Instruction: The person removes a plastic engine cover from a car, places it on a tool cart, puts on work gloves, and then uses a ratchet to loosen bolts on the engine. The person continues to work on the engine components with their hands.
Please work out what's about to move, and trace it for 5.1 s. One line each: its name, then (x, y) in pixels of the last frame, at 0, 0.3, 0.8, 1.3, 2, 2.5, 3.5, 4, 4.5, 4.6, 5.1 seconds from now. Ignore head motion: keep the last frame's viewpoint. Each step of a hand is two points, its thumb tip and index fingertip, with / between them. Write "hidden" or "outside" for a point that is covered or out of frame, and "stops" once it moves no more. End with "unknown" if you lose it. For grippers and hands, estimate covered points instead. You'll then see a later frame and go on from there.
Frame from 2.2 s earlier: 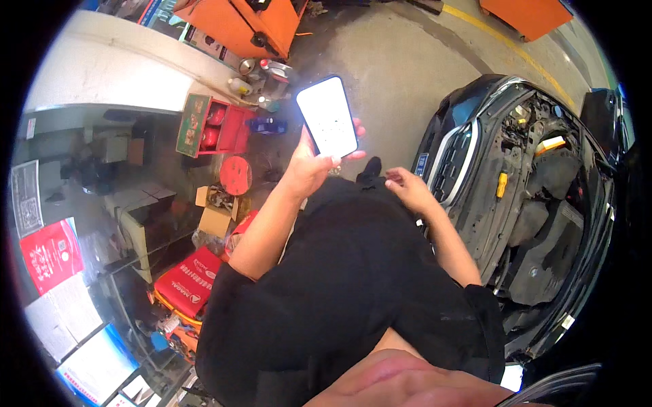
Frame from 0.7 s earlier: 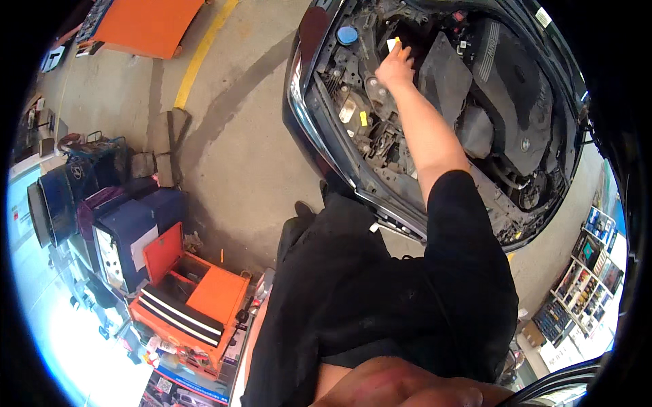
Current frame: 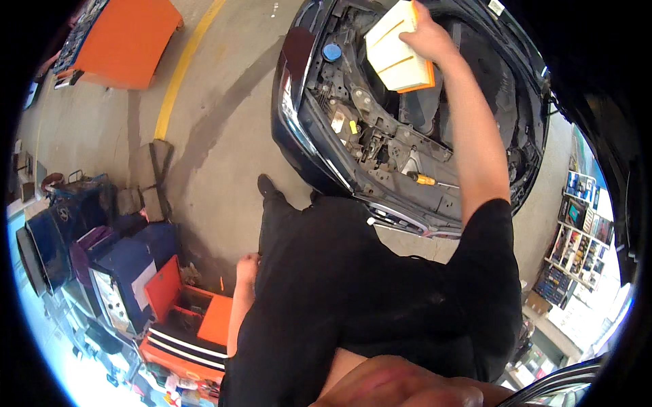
yellow pleated air filter: (399, 49) (321, 71) (182, 271) (234, 385) (216, 403) stops
long yellow-handled screwdriver: (427, 180) (427, 180) (427, 180) (427, 180) (427, 180) (427, 180) (427, 180) (427, 180) (426, 182) (436, 202) (460, 308)
left hand: (257, 256)/(258, 258) (239, 169)/(237, 153) (206, 265)/(200, 244) (250, 364)/(243, 355) (221, 398)/(220, 394) (201, 376)/(198, 371) (250, 255)/(245, 248) (416, 185)/(418, 170) (414, 185)/(417, 172) (424, 205)/(426, 192) (457, 309)/(455, 303)
right hand: (403, 35)/(417, 11) (396, 63)/(401, 19) (214, 223)/(197, 187) (219, 304)/(208, 292) (216, 326)/(211, 315) (196, 320)/(202, 317) (352, 286)/(353, 283) (383, 300)/(381, 297) (377, 307)/(373, 305) (380, 309)/(377, 308) (382, 330)/(379, 329)

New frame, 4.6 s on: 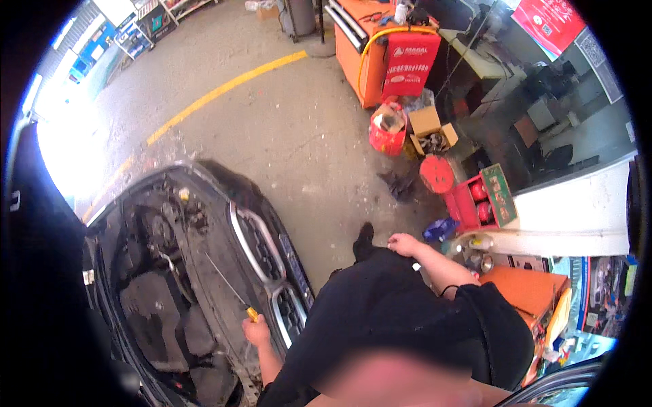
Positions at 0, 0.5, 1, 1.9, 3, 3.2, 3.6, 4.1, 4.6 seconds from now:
long yellow-handled screwdriver: (249, 309) (315, 117) (373, 13) (382, 6) stops
left hand: (261, 317)/(252, 320) (319, 128)/(315, 133) (382, 21)/(377, 29) (309, 101)/(306, 110) (297, 253)/(304, 252) (266, 261)/(273, 259) (197, 309)/(203, 310) (190, 316)/(196, 313) (184, 320)/(187, 315)
right hand: (388, 247)/(389, 242) (414, 193)/(415, 196) (402, 194)/(400, 196) (400, 134)/(402, 138) (236, 184)/(238, 184) (211, 217)/(215, 214) (170, 263)/(174, 263) (168, 279)/(175, 272) (158, 279)/(162, 272)

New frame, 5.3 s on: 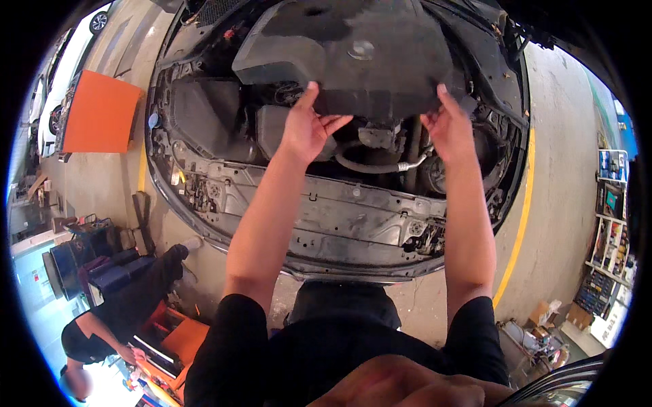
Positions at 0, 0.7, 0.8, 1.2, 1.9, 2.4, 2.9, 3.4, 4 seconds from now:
black plastic BMW engine cover: (348, 51) outside outside outside (629, 238) outside outside outside outside
left hand: (313, 83)/(331, 84) (200, 3)/(223, 11) outside/(226, 7) (184, 37)/(191, 44) (536, 315)/(503, 328) (489, 379)/(476, 380) (492, 396)/(484, 400) outside outside
right hand: (442, 87)/(434, 88) outside outside outside unknown

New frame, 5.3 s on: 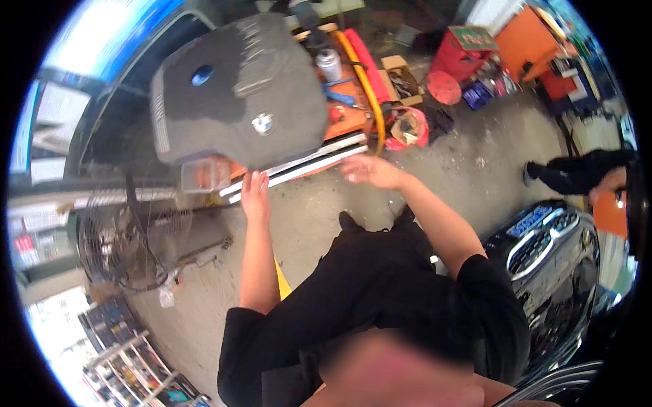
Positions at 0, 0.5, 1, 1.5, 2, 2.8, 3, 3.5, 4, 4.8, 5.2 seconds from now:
black plastic BMW engine cover: (239, 94) (239, 94) (243, 149) (263, 121) (277, 137) hidden hidden hidden hidden hidden hidden
small clear plastic container: (205, 175) (193, 199) (216, 224) (243, 249) hidden hidden hidden hidden hidden hidden hidden
left hand: (253, 178)/(251, 172) (208, 203)/(211, 194) (198, 206)/(205, 197) (233, 179)/(235, 181) (241, 203)/(244, 197) (423, 144)/(412, 152) (449, 130)/(446, 136) (481, 123)/(480, 121) (527, 129)/(526, 132) (578, 169)/(574, 171) (553, 114)/(551, 114)
right hand: (350, 178)/(343, 164) (472, 239)/(468, 238) (480, 213)/(476, 210) (329, 167)/(321, 159) (367, 180)/(362, 174) (455, 290)/(453, 292) (442, 277)/(442, 275) (498, 241)/(492, 242) (538, 224)/(532, 221) (582, 277)/(581, 276) (592, 227)/(586, 236)

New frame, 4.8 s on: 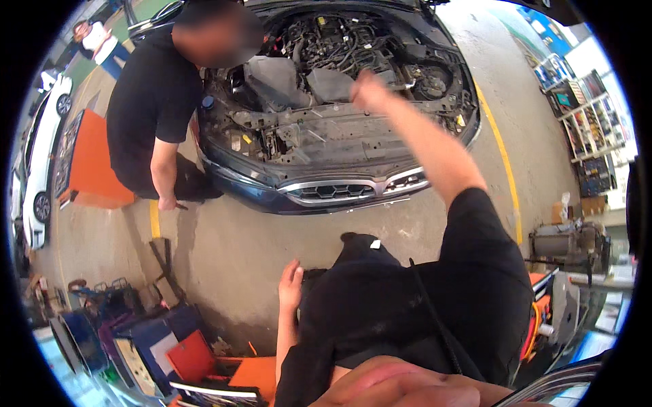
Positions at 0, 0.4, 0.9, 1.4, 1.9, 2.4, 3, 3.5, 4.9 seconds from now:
pair of grey knit work gloves: hidden hidden hidden hidden (49, 158) (46, 170) (43, 183) (38, 192) (48, 183)
left hand: (298, 272)/(297, 265) (254, 328)/(255, 327) (218, 328)/(219, 330) (191, 317)/(196, 321) (116, 275)/(119, 276) (101, 272)/(104, 275) (51, 189)/(50, 191) (55, 194)/(57, 192) (61, 190)/(62, 189)
right hand: (354, 95)/(353, 97) (295, 165)/(301, 150) (174, 281)/(185, 277) (139, 253)/(142, 252) (76, 187)/(75, 184) (67, 141)/(67, 137) (50, 173)/(48, 172) (52, 194)/(54, 188) (67, 188)/(67, 178)

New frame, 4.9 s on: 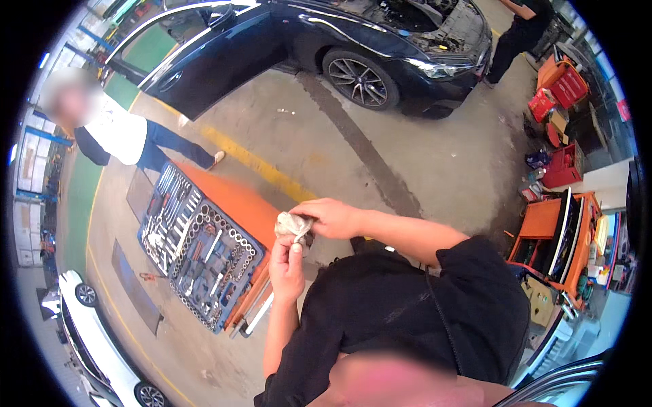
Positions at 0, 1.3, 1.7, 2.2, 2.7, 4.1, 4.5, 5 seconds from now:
pair of grey knit work gloves: (293, 227) (347, 197) (322, 242) (292, 242) (234, 258) (263, 240) (258, 259) (236, 278)
left hand: (298, 246)/(300, 242) (298, 217)/(302, 221) (321, 234)/(316, 243) (297, 235)/(309, 250) (237, 246)/(239, 217) (289, 209)/(278, 204) (301, 224)/(291, 224) (305, 242)/(297, 238)
right hand: (309, 229)/(290, 216) (339, 190)/(339, 181) (328, 234)/(321, 228) (315, 244)/(314, 236) (285, 261)/(295, 253) (300, 218)/(300, 197) (309, 214)/(298, 217) (262, 216)/(252, 215)

